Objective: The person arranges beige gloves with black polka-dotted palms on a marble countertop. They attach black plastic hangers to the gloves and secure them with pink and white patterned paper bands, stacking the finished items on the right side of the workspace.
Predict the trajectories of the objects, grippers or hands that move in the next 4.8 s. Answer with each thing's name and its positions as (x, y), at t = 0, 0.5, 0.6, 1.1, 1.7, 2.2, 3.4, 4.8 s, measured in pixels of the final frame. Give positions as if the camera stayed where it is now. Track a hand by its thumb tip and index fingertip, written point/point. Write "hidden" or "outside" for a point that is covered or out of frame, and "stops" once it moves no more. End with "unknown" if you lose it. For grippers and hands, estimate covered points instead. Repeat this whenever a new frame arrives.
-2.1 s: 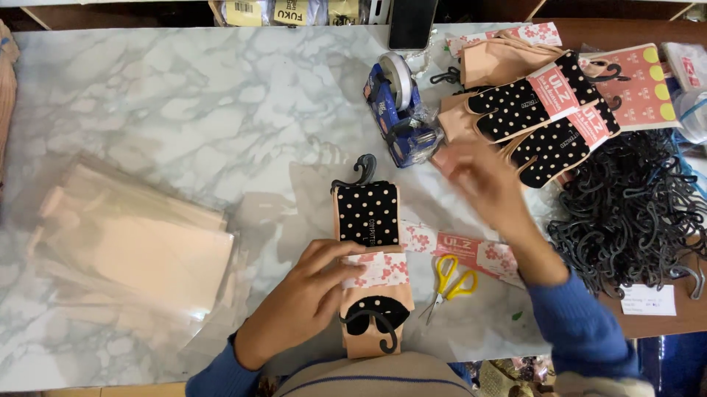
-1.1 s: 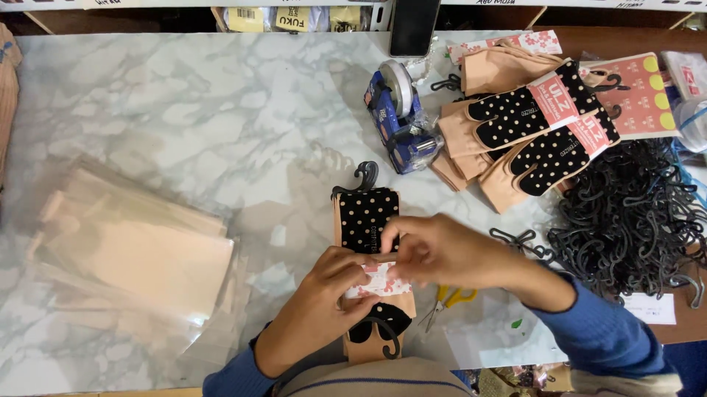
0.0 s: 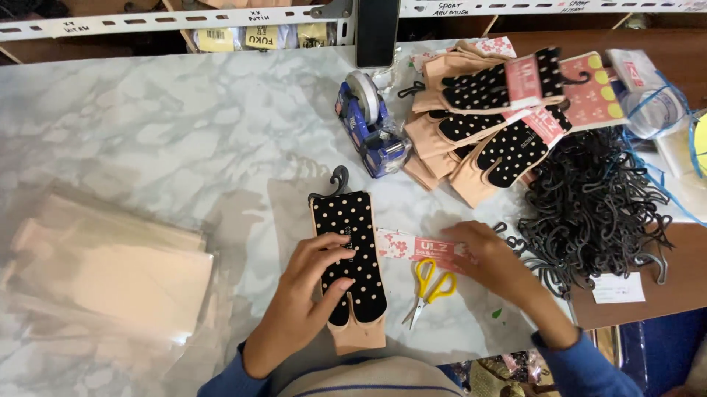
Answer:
beige and black polka-dot glove pair: (351, 268) (351, 268) (351, 268) (351, 268) (351, 268) (351, 268) (353, 293) (514, 143)
pink and white paper band: (434, 249) (432, 248) (448, 244) (440, 235) (338, 216) (344, 227) (356, 273) (552, 114)
left hand: (345, 277)/(352, 253) (350, 287)/(354, 258) (353, 296)/(356, 264) (360, 317)/(359, 264) (286, 226)/(269, 206) (322, 234)/(311, 229) (354, 294)/(343, 282) (265, 252)/(284, 231)
right hand: (450, 258)/(447, 233) (456, 253)/(454, 246) (472, 249)/(469, 243) (479, 259)/(475, 250) (382, 220)/(381, 191) (371, 230)/(371, 215) (389, 138)/(387, 141) (570, 146)/(585, 123)

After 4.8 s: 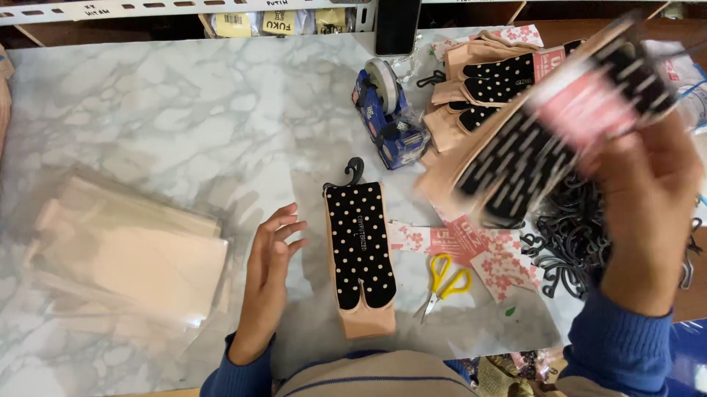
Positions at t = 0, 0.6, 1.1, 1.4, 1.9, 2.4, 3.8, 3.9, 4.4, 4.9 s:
beige and black polka-dot glove pair: (541, 138) (540, 91) (540, 91) (540, 91) (540, 91) (540, 91) (540, 91) (540, 91) hidden hidden
beige and black polka-dot glove pair: (360, 259) (360, 259) (360, 259) (360, 259) (360, 259) (363, 276) (366, 279) (366, 276) (542, 96) (524, 97)
pink and white paper band: (583, 108) (584, 72) (584, 72) (584, 72) (584, 72) (584, 72) (584, 72) (584, 72) hidden hidden
pink and white paper band: (468, 237) (446, 258) (353, 219) (355, 215) (356, 216) (361, 254) (368, 258) (368, 254) (590, 74) (568, 85)
left hand: (280, 242)/(299, 222) (347, 275)/(332, 229) (298, 225)/(294, 210) (318, 221)/(319, 214) (333, 220)/(322, 192) (333, 270)/(358, 256) (362, 274)/(355, 265) (359, 267)/(353, 247) (288, 236)/(294, 214) (323, 232)/(332, 215)
right hand: (603, 142)/(621, 118) (465, 250)/(456, 239) (414, 227)/(406, 195) (394, 220)/(383, 209) (381, 218)/(384, 190) (414, 260)/(379, 256) (403, 255)/(406, 235) (404, 261)/(389, 243) (590, 144)/(626, 119) (455, 244)/(444, 225)

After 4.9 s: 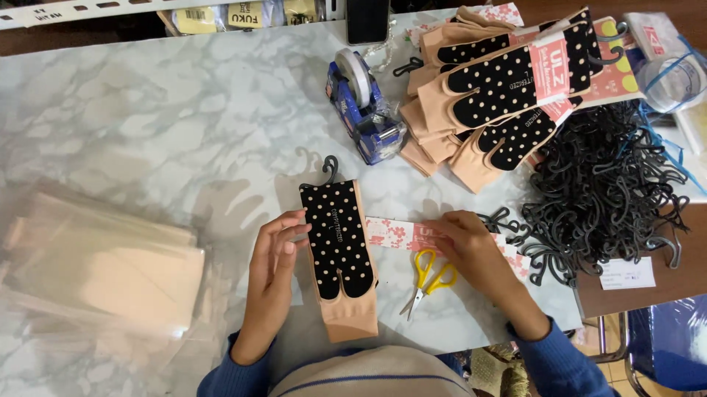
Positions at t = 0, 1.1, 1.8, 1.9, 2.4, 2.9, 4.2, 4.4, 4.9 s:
beige and black polka-dot glove pair: (341, 259) (341, 259) (341, 259) (341, 259) (337, 271) (339, 280) (336, 284) (433, 205) (503, 99)
pink and white paper band: (429, 236) (346, 289) (317, 215) (319, 215) (322, 231) (332, 262) (332, 249) (452, 179) (550, 81)
left hand: (290, 242)/(302, 221) (349, 313)/(347, 253) (298, 222)/(296, 218) (307, 220)/(297, 217) (300, 245)/(308, 231) (326, 277)/(326, 267) (304, 244)/(308, 238) (258, 233)/(277, 231) (327, 260)/(326, 240)
right hand: (438, 240)/(426, 221) (393, 278)/(386, 270) (363, 214)/(356, 208) (358, 214)/(356, 206) (362, 236)/(352, 235) (402, 136)/(392, 128) (366, 258)/(359, 254) (484, 178)/(486, 166) (438, 219)/(440, 198)

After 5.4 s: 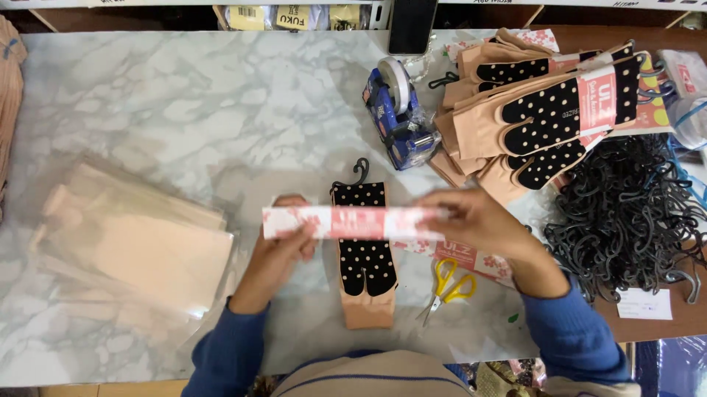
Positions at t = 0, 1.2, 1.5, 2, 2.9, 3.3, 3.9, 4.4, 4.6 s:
beige and black polka-dot glove pair: (365, 257) (367, 266) (369, 273) (369, 274) (367, 271) (522, 158) (464, 55) stops
pink and white paper band: (358, 223) (366, 231) (371, 256) (373, 254) (371, 245) (555, 125) (514, 34) stops
pink and white paper band: (455, 255) (455, 255) (455, 255) (455, 255) (455, 255) (455, 255) (458, 250) (447, 261) (388, 287)
left hand: (310, 222)/(307, 209) (338, 242)/(344, 228) (335, 262)/(360, 259) (365, 270)/(355, 258) (356, 249)/(352, 235) (330, 227)/(338, 213) (393, 301)/(402, 270) (401, 330)/(400, 290) (358, 285)/(357, 263)
right hand: (420, 226)/(408, 211) (394, 238)/(388, 236) (411, 223)/(407, 223) (429, 134)/(429, 133) (400, 258)/(385, 233) (579, 159)/(581, 150) (477, 253)/(467, 238) (469, 268)/(461, 257) (420, 290)/(414, 280)

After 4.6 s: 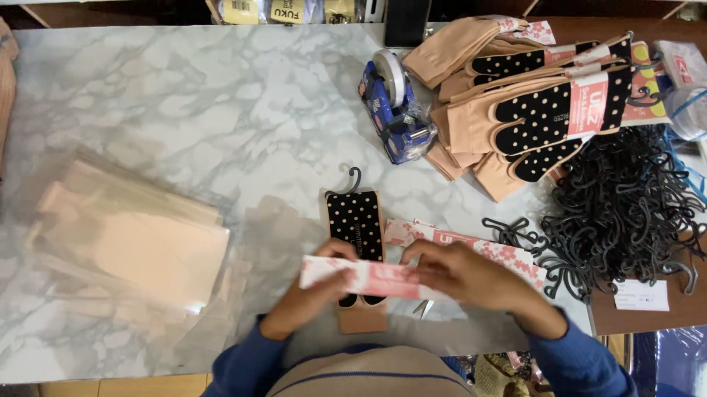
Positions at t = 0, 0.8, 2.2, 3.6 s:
beige and black polka-dot glove pair: (357, 254) (357, 254) (359, 277) (356, 279)
pink and white paper band: (381, 279) (349, 217) (357, 254) (349, 258)
left hand: (353, 277)/(352, 256) (334, 224)/(320, 212) (351, 271)/(350, 265) (341, 271)/(343, 249)
right hand: (415, 282)/(408, 272) (375, 221)/(386, 210) (386, 238)/(392, 221) (398, 258)/(380, 237)

